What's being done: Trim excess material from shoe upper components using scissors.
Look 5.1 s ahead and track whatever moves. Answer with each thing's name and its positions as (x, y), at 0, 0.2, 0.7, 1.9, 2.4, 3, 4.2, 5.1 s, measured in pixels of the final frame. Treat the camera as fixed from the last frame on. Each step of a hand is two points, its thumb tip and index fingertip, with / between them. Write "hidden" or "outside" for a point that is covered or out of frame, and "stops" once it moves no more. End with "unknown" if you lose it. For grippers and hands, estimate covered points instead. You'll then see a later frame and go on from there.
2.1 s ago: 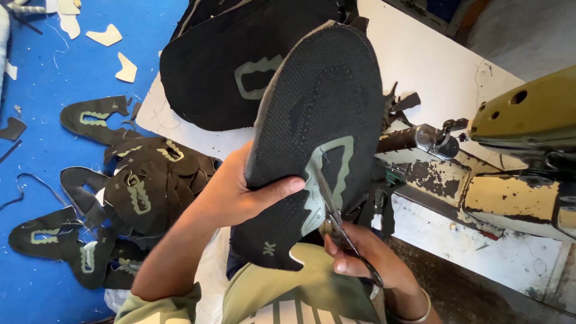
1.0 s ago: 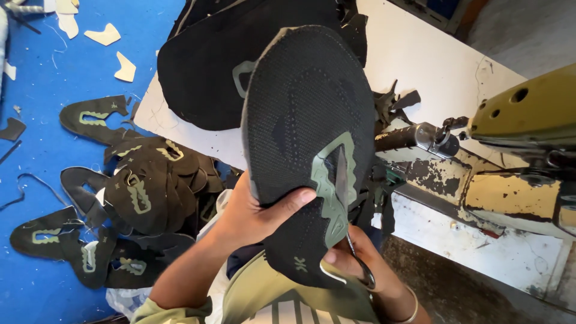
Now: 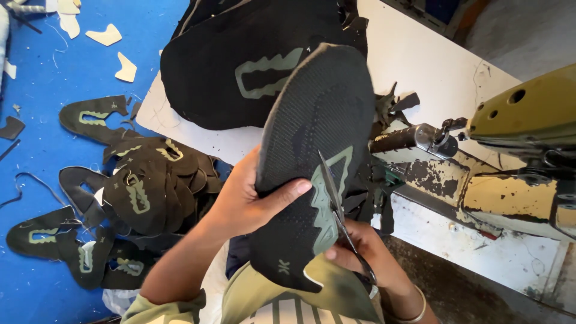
metal scissors: (340, 216) (345, 216) (348, 211) (353, 176) (348, 186) (362, 182) hidden hidden
black shoe upper with green trim: (313, 162) (319, 162) (322, 162) (334, 173) (333, 179) (346, 186) (344, 177) (319, 161)
left hand: (304, 187)/(306, 155) (309, 195)/(312, 165) (309, 191)/(309, 170) (319, 189)/(316, 137) (304, 202)/(309, 147) (322, 214)/(323, 175) (318, 209)/(317, 179) (307, 177)/(306, 150)
right hand: (327, 252)/(316, 237) (330, 254)/(315, 221) (333, 255)/(320, 233) (334, 227)/(319, 205) (341, 234)/(327, 204) (335, 258)/(324, 237) unknown

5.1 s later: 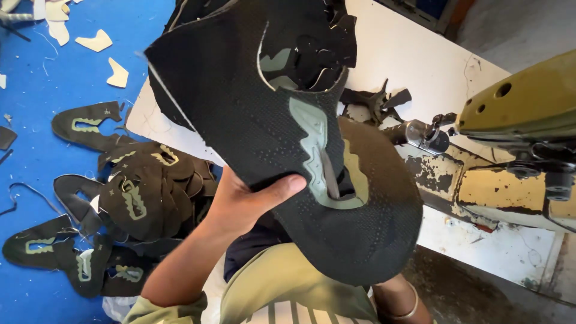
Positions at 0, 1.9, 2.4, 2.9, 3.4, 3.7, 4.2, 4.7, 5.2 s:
metal scissors: hidden hidden hidden hidden (339, 190) (339, 187) (342, 179) (323, 199) (371, 184)
black shoe upper with green trim: (311, 167) (313, 200) (305, 187) (301, 197) (305, 200) (303, 196) (305, 202) (23, 216) (112, 195)
left hand: (299, 183)/(297, 156) (310, 196)/(310, 178) (283, 174)/(286, 156) (285, 175)/(281, 161) (278, 171)/(282, 140) (282, 170)/(286, 147) (291, 171)/(295, 152) outside (201, 120)/(145, 104)

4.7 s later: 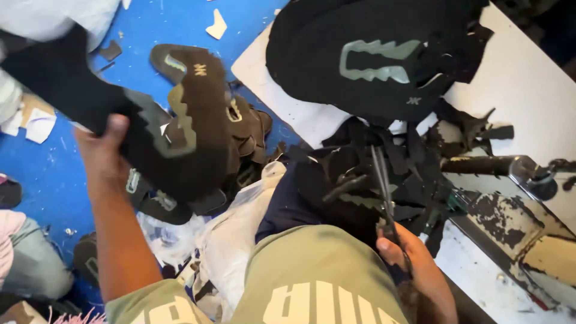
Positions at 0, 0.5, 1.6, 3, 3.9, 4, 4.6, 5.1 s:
metal scissors: (388, 207) (451, 211) (467, 193) (412, 195) (430, 194) (429, 195) (402, 202) (407, 203)
black shoe upper with green trim: (144, 121) (212, 130) stops
black shoe upper with green trim: (369, 56) (369, 56) (377, 95) (373, 84) (381, 102) (386, 104) (370, 91) (375, 103)
left hand: (111, 124)/(95, 103) (301, 91)/(261, 60) (366, 139)/(370, 121) (392, 168)/(394, 152) (404, 181)/(412, 165) (405, 183)/(412, 162) (377, 161)/(381, 147) (378, 167)/(383, 154)
right hand: (380, 240)/(383, 246) (448, 243)/(412, 242) (439, 205)/(430, 198) (381, 246)/(374, 217) (374, 279)/(379, 241) (375, 283)/(380, 248) (373, 258)/(372, 229) (381, 262)/(377, 224)

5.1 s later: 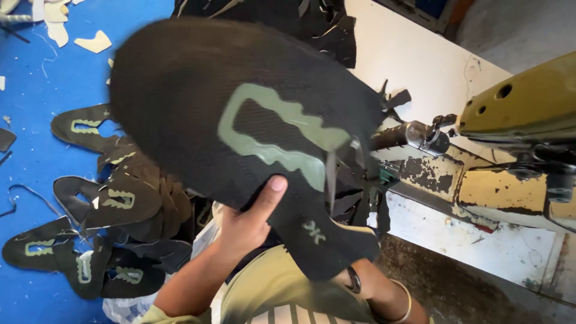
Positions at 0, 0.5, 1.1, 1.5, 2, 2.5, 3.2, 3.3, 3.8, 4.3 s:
metal scissors: (331, 198) (340, 209) (334, 219) (335, 218) (336, 225) (334, 225) (345, 221) (343, 221) (338, 220) (335, 215)
black shoe upper with green trim: (252, 126) (276, 129) (297, 134) (293, 135) (308, 148) (307, 154) (314, 152) (312, 152) (305, 158) (305, 162)
left hand: (280, 184)/(282, 169) (287, 190)/(289, 173) (270, 174)/(270, 152) (270, 174)/(269, 145) (285, 190)/(287, 158) (283, 191)/(280, 152) (291, 194)/(278, 152) (288, 191)/(277, 150) (282, 187)/(279, 153) (284, 198)/(279, 159)
right hand: (326, 264)/(313, 228) (327, 242)/(302, 223) (325, 263)/(333, 262) (325, 260)/(338, 262) (335, 269)/(326, 256) (325, 269)/(331, 260) (328, 259)/(325, 250) (329, 259)/(335, 259) (327, 260)/(336, 265) (333, 263)/(316, 232)

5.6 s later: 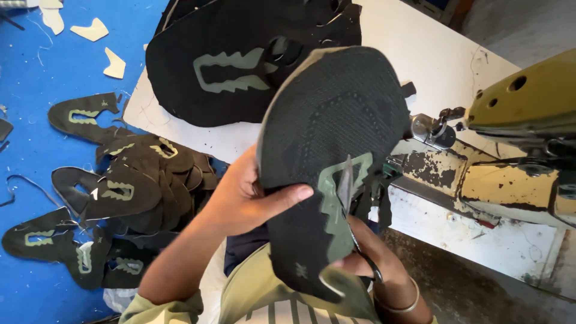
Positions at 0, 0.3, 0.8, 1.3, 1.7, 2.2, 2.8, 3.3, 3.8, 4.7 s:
metal scissors: (346, 212) (349, 206) (342, 208) (350, 204) (355, 215) (349, 196) (346, 175) (322, 208) (329, 196) (334, 188)
black shoe upper with green trim: (326, 167) (326, 163) (320, 159) (330, 167) (334, 177) (332, 168) (331, 178) (318, 185) (326, 188) (313, 156)
left hand: (302, 193)/(302, 150) (304, 193)/(304, 159) (297, 177)/(295, 139) (309, 188)/(310, 144) (311, 187)/(316, 136) (305, 188)/(310, 138) (306, 201)/(302, 161) (284, 203)/(285, 171) (293, 201)/(289, 167) (310, 210)/(313, 178)
right hand: (336, 259)/(307, 214) (340, 250)/(306, 218) (333, 250)/(319, 231) (356, 253)/(325, 210) (361, 266)/(329, 199) (360, 239)/(335, 201) (347, 244)/(326, 218) (332, 236)/(323, 229) (355, 223)/(331, 220) (370, 275)/(350, 271)

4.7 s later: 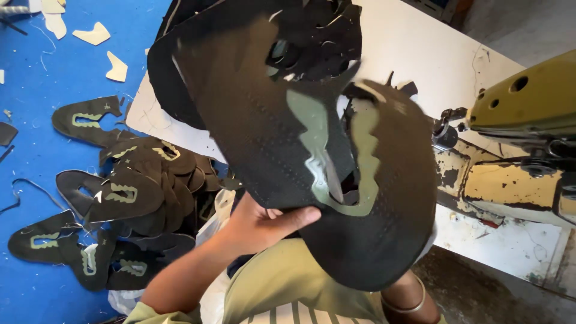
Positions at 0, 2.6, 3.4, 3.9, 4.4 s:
metal scissors: (336, 189) hidden hidden hidden (352, 200)
black shoe upper with green trim: (311, 162) (299, 177) (305, 185) (302, 184) (304, 190)
left hand: (308, 216)/(311, 184) (290, 181)/(290, 161) (306, 191)/(309, 172) (296, 177)/(291, 164) (300, 179)/(295, 168)

